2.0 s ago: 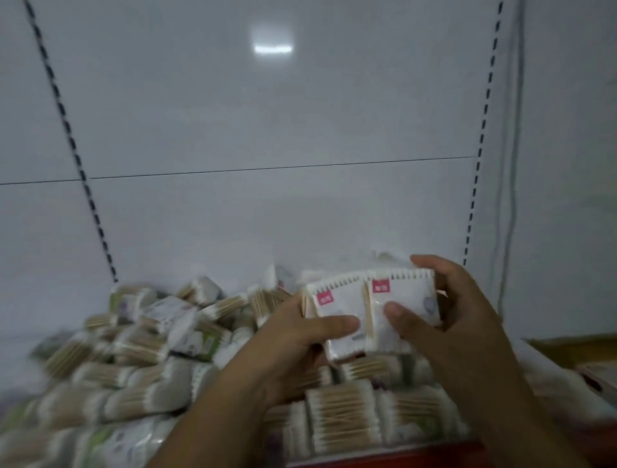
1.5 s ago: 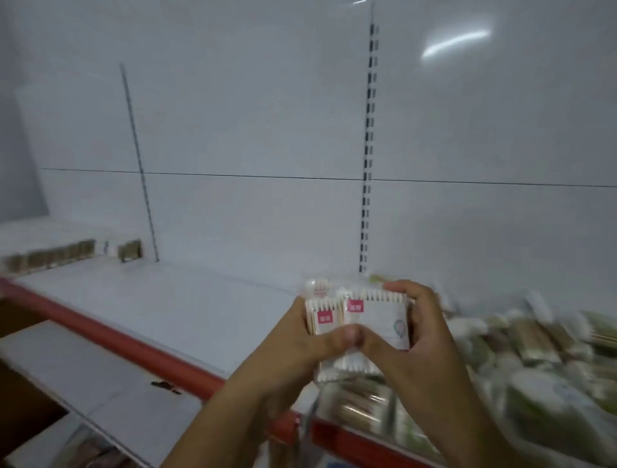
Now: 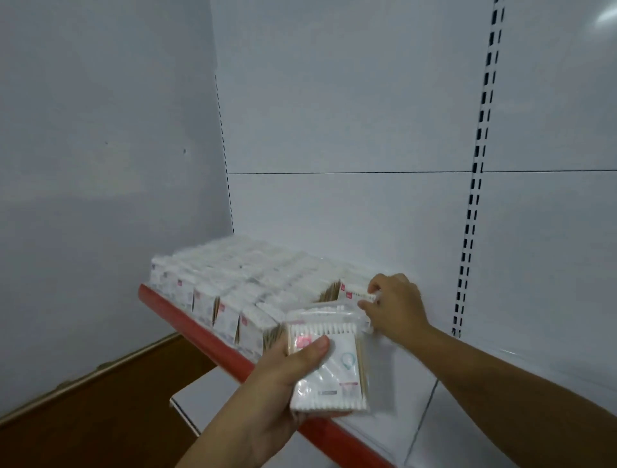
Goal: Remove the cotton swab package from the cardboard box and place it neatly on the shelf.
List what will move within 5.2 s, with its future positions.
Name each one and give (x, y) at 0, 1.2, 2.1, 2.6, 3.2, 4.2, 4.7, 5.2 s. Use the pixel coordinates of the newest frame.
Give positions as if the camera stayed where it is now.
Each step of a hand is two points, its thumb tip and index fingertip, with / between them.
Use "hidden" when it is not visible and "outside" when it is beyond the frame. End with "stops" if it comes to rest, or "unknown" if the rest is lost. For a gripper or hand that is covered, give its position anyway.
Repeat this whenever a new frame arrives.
white cotton swab pack with pink logo: (357, 298) (388, 325) (388, 325) (388, 325) hidden hidden hidden hidden
white cotton swab pack with pink logo: (328, 367) (352, 318) (331, 296) (334, 303) hidden hidden hidden hidden
left hand: (343, 364)/(348, 339) (347, 325)/(366, 305) (344, 311)/(347, 311) (352, 330)/(344, 309) outside unknown
right hand: (359, 301)/(368, 292) (370, 303)/(380, 291) (337, 299)/(347, 294) (428, 298)/(423, 284) unknown

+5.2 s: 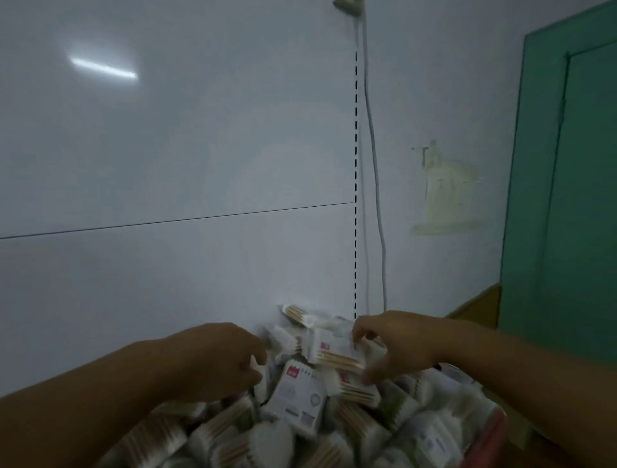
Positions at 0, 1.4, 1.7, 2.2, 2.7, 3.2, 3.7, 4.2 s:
white cotton swab pack with pink logo: (336, 349) (218, 330) (225, 344) (236, 319) (213, 334) outside hidden hidden
white cotton swab pack with pink logo: hidden (297, 330) (297, 332) (270, 327) (247, 340) (64, 408) hidden hidden
white cotton swab pack with pink logo: (352, 387) (352, 387) (352, 387) (352, 387) (342, 370) (103, 363) hidden hidden
left hand: (266, 370)/(271, 363) (214, 314)/(224, 320) (224, 326)/(233, 335) (277, 321)/(276, 306) (250, 342)/(253, 319) (89, 363)/(122, 335) unknown
right hand: (358, 380)/(347, 339) (320, 331)/(316, 327) (320, 340)/(318, 336) (290, 342)/(288, 337) (334, 378)/(330, 368) (88, 402)/(73, 388) unknown

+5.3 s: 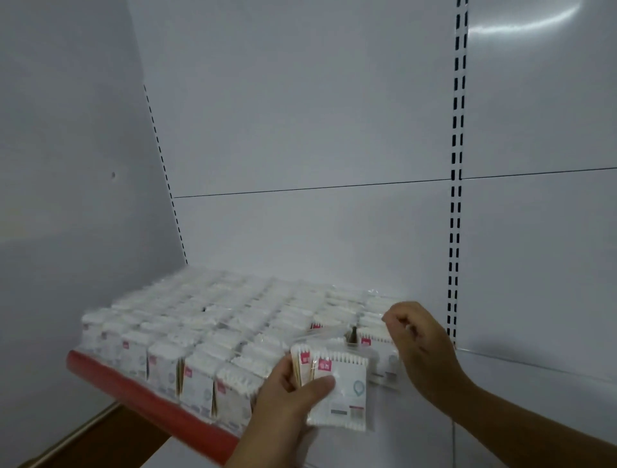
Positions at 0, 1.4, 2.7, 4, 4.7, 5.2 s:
white cotton swab pack with pink logo: (304, 371) (338, 357) hidden hidden hidden hidden
white cotton swab pack with pink logo: (338, 390) (371, 356) hidden hidden hidden hidden
left hand: (341, 395)/(325, 358) (328, 360)/(345, 293) outside unknown
right hand: (385, 320)/(383, 325) (355, 368)/(358, 307) outside unknown

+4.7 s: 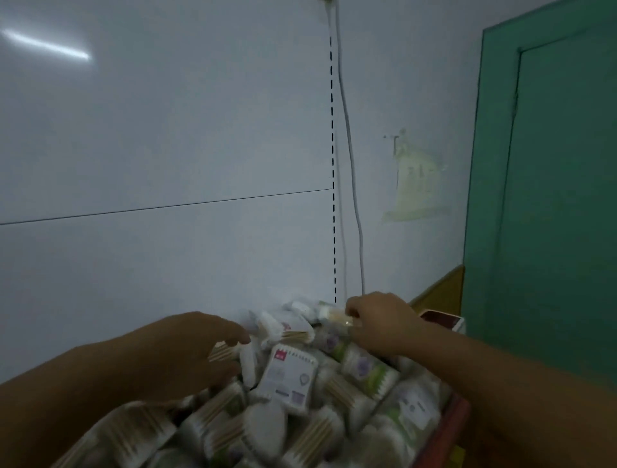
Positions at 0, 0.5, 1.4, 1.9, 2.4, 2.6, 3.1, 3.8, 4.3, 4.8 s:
white cotton swab pack with pink logo: (336, 317) (234, 290) (190, 305) (121, 295) hidden hidden hidden hidden hidden hidden
white cotton swab pack with pink logo: (286, 326) (286, 326) (219, 333) (174, 319) hidden hidden hidden hidden hidden hidden
white cotton swab pack with pink logo: (288, 377) (288, 377) (288, 377) (271, 332) hidden hidden hidden hidden hidden hidden
left hand: (244, 362)/(258, 346) (242, 291)/(245, 293) (228, 327)/(233, 318) (168, 311)/(176, 300) unknown
right hand: (343, 325)/(348, 315) (275, 272)/(269, 272) (255, 347)/(244, 290) (266, 343)/(278, 309) unknown

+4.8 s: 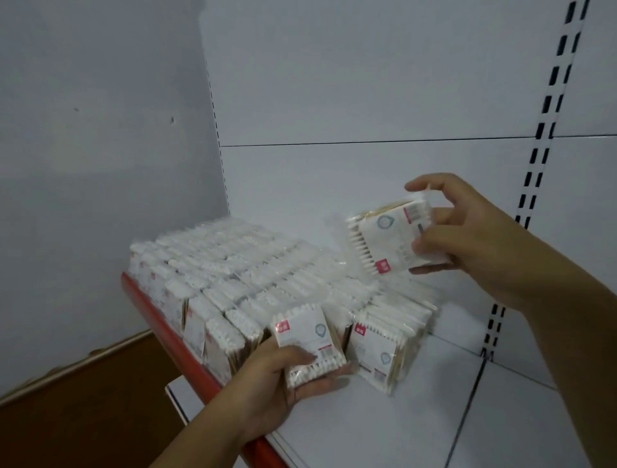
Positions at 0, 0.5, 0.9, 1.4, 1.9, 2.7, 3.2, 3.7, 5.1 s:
white cotton swab pack with pink logo: (308, 343) (375, 364) (378, 366) (377, 370) (377, 370) (371, 366) (367, 360) stops
white cotton swab pack with pink logo: (393, 236) (394, 212) (401, 229) (411, 213) (328, 311) (321, 361) (319, 350) (309, 348) (309, 348)
left hand: (318, 372)/(337, 341) (373, 363)/(372, 330) (378, 373)/(377, 330) (362, 355)/(364, 332) (331, 393)/(339, 406) (344, 368)/(374, 282) (311, 356)/(380, 287) (312, 363)/(379, 271) unknown
right hand: (406, 244)/(400, 203) (400, 233)/(419, 195) (408, 210)/(419, 198) (415, 222)/(413, 181) (321, 324)/(324, 276) (355, 369)/(378, 294) (351, 365)/(373, 296) (476, 386)/(491, 324) unknown

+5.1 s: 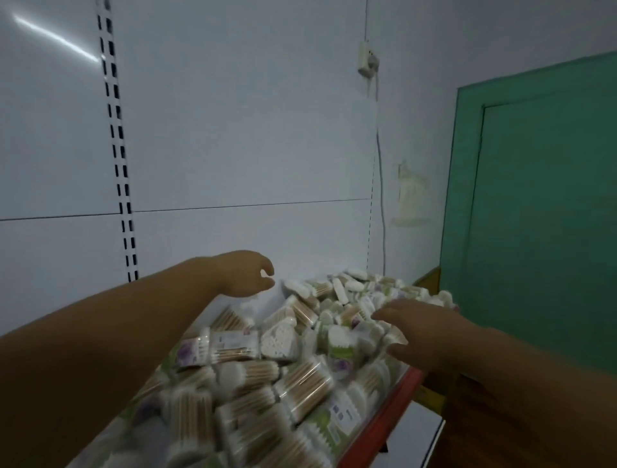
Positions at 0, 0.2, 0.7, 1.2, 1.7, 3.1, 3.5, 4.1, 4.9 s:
white cotton swab pack with pink logo: (298, 289) (298, 289) (298, 289) (298, 270) (304, 268) outside hidden hidden hidden
white cotton swab pack with pink logo: (339, 290) (339, 290) (339, 290) (339, 290) (341, 273) (136, 336) hidden hidden hidden
left hand: (275, 278)/(272, 270) (288, 294)/(289, 289) (310, 280)/(292, 273) (290, 270)/(302, 254) (305, 256)/(305, 263) outside unknown
right hand: (378, 338)/(362, 308) (381, 311)/(369, 290) (374, 272)/(369, 271) (347, 287)/(326, 283) (335, 273)/(337, 265) (154, 322)/(129, 336) unknown

